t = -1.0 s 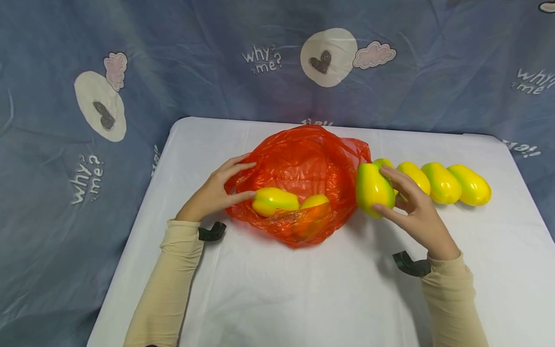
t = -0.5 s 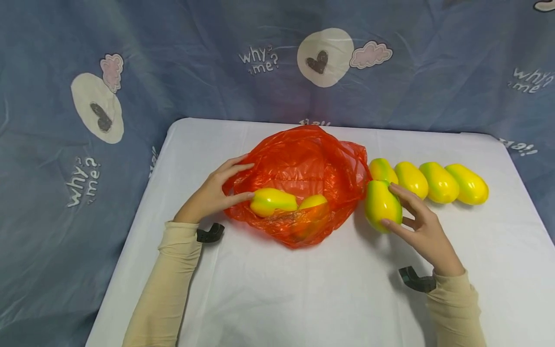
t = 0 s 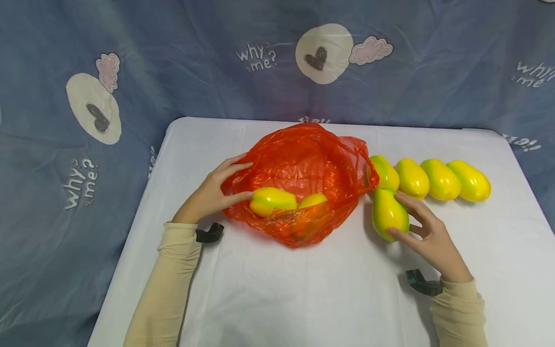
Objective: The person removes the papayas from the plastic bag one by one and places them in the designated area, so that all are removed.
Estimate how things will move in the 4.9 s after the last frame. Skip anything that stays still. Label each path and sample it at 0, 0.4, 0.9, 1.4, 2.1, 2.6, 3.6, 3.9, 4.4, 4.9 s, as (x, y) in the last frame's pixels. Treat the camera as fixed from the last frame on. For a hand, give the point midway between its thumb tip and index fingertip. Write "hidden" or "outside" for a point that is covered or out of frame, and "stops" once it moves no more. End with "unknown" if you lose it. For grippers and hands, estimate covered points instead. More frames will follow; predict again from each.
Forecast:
right hand: (383, 212) (382, 220) (385, 219) (384, 218) (384, 219) (387, 220) stops

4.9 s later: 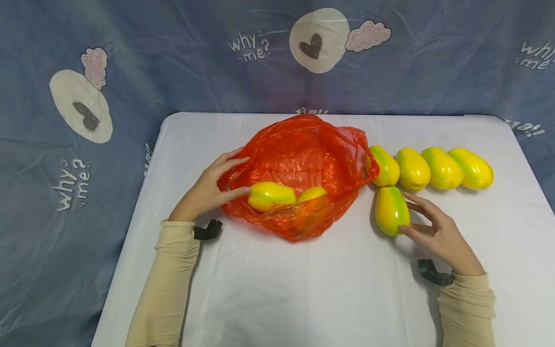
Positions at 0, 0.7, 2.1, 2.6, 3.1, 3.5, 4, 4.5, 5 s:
yellow-green papaya: (310, 205) (310, 205) (310, 205) (310, 205) (310, 205) (310, 205) (310, 205) (306, 206) (312, 194)
yellow-green papaya: (271, 196) (271, 196) (271, 196) (271, 196) (271, 196) (271, 196) (271, 196) (269, 194) (271, 180)
right hand: (391, 211) (392, 210) (401, 187) (358, 170) (318, 172) (290, 185) (290, 204) (294, 208) (302, 193)

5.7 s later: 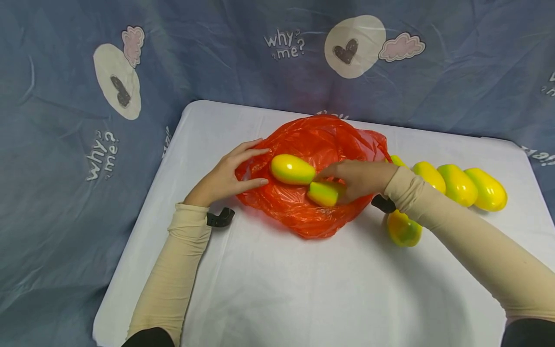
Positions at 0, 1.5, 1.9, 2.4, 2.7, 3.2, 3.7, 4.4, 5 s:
yellow-green papaya: (327, 194) (336, 180) (342, 172) (353, 164) (358, 163) (365, 163) (370, 166) (391, 167) (417, 170)
right hand: (317, 192) (323, 178) (331, 169) (345, 160) (351, 159) (361, 159) (369, 163) (390, 164) (417, 168)

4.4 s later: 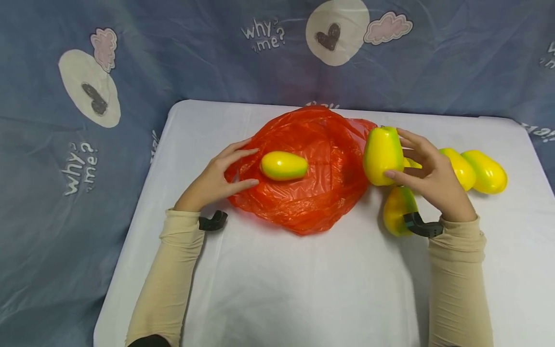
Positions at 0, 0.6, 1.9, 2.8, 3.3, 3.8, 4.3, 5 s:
yellow-green papaya: (382, 156) (411, 158) (449, 201) (438, 217) stops
right hand: (382, 154) (410, 155) (447, 197) (432, 209) stops

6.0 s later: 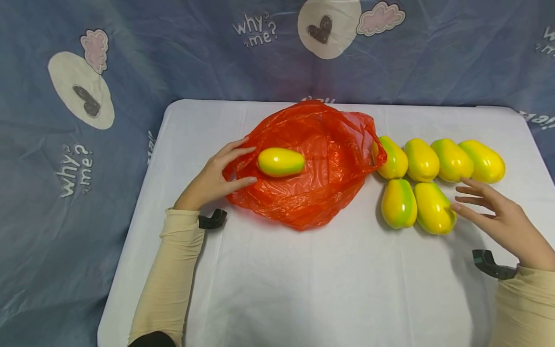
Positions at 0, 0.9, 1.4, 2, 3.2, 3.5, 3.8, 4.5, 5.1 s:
yellow-green papaya: (281, 162) (281, 162) (281, 162) (281, 162) (281, 162) (279, 161) (276, 163) (287, 173) (290, 174)
right hand: (444, 191) (419, 161) (385, 151) (339, 147) (283, 158) (265, 160) (258, 163) (270, 180) (273, 176)

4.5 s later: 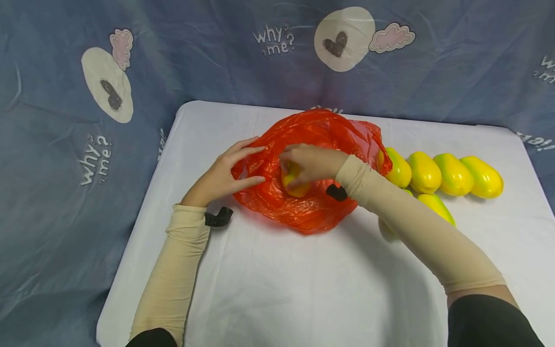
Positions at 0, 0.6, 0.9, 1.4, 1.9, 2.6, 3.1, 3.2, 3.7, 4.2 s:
yellow-green papaya: (295, 177) (297, 178) (297, 178) (298, 178) (302, 171) (316, 164) (330, 160) (334, 160) (353, 161) (375, 162)
right hand: (279, 182) (281, 179) (281, 179) (281, 179) (287, 174) (303, 166) (318, 161) (323, 160) (345, 162) (370, 163)

